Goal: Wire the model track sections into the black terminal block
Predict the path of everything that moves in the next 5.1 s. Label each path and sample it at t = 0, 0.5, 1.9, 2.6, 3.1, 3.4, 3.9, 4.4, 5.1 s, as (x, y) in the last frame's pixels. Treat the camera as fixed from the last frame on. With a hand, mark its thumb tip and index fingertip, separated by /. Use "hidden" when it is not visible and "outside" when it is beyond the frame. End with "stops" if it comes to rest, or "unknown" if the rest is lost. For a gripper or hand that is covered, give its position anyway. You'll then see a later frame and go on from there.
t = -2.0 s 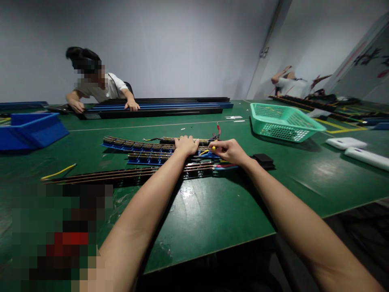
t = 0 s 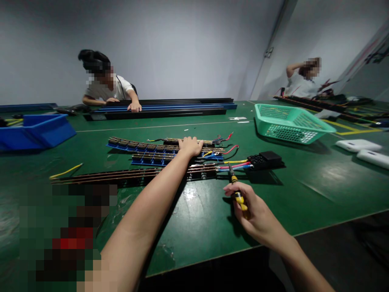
yellow-handled pliers: (236, 190) (231, 182) (231, 157) (205, 158) (238, 134) (237, 139) (222, 150) (239, 132) (225, 139)
black terminal block with colored wires: (267, 160) (266, 145) (274, 162) stops
right hand: (237, 204)/(229, 190) (239, 204)/(216, 200) (232, 145)/(224, 144) (197, 165)/(193, 159) (232, 126)/(234, 123) (230, 132)/(231, 131) (217, 153)/(216, 154) (240, 120)/(238, 119) (219, 138)/(219, 140)

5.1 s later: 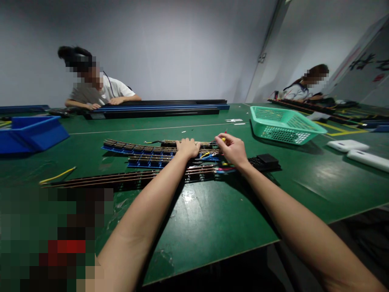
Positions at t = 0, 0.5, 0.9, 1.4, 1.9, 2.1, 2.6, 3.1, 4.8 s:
yellow-handled pliers: (223, 140) (250, 144) (261, 181) (238, 183) (234, 188) (238, 186) (231, 201) (221, 150) (235, 139)
black terminal block with colored wires: (265, 162) (265, 162) (265, 162) (266, 159) (266, 157) (269, 159) (273, 161) stops
right hand: (216, 139)/(217, 142) (254, 135)/(253, 130) (283, 180)/(268, 161) (231, 193)/(229, 180) (221, 196)/(226, 193) (230, 183)/(233, 189) (222, 211)/(222, 201) (218, 150)/(216, 143) (230, 135)/(230, 130)

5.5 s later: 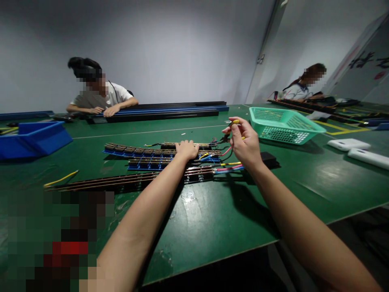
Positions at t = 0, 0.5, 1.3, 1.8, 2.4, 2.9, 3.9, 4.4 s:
yellow-handled pliers: (233, 134) (214, 150) (235, 145) (245, 176) (225, 183) (240, 190) (228, 164) (212, 166)
black terminal block with colored wires: (269, 160) (269, 160) (269, 160) (269, 160) (260, 154) (277, 161) stops
right hand: (231, 123)/(228, 120) (204, 150)/(204, 149) (225, 146)/(231, 126) (241, 182)/(247, 155) (224, 208)/(207, 197) (244, 178)/(247, 195) (230, 159)/(227, 167) (199, 167)/(202, 171)

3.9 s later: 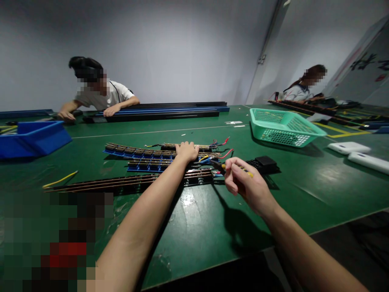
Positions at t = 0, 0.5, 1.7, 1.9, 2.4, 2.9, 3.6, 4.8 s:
yellow-handled pliers: (229, 169) (212, 170) (246, 151) (242, 153) (233, 160) (240, 143) (223, 153) (231, 190)
right hand: (231, 164)/(227, 171) (199, 171)/(202, 174) (248, 139)/(244, 139) (242, 140)/(238, 143) (223, 159)/(223, 162) (244, 130)/(239, 133) (214, 151)/(217, 154) (226, 205)/(219, 196)

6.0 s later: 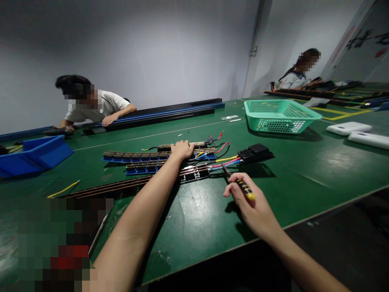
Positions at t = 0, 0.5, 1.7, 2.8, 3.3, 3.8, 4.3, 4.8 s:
yellow-handled pliers: (238, 182) (226, 166) (233, 142) (221, 136) (222, 137) (212, 150) (240, 161) (237, 173)
right hand: (229, 184)/(228, 183) (226, 158)/(217, 162) (229, 128)/(226, 137) (218, 122)/(217, 131) (217, 121)/(217, 133) (204, 149)/(206, 151) (245, 147)/(235, 148) (239, 174)/(230, 164)

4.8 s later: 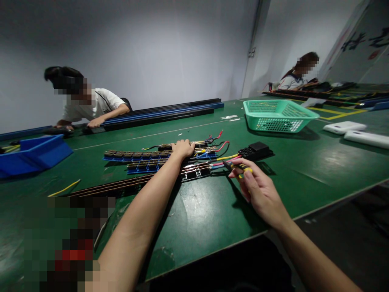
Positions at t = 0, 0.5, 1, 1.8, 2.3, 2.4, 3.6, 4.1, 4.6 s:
yellow-handled pliers: (238, 170) (224, 175) (238, 178) (226, 147) (213, 160) (210, 164) (219, 137) (227, 134) (232, 164)
right hand: (241, 170)/(232, 161) (218, 189)/(213, 182) (241, 156)/(240, 171) (226, 124)/(218, 138) (200, 167)/(203, 160) (199, 174)/(205, 165) (209, 138)/(209, 140) (224, 124)/(223, 125) (229, 160)/(224, 148)

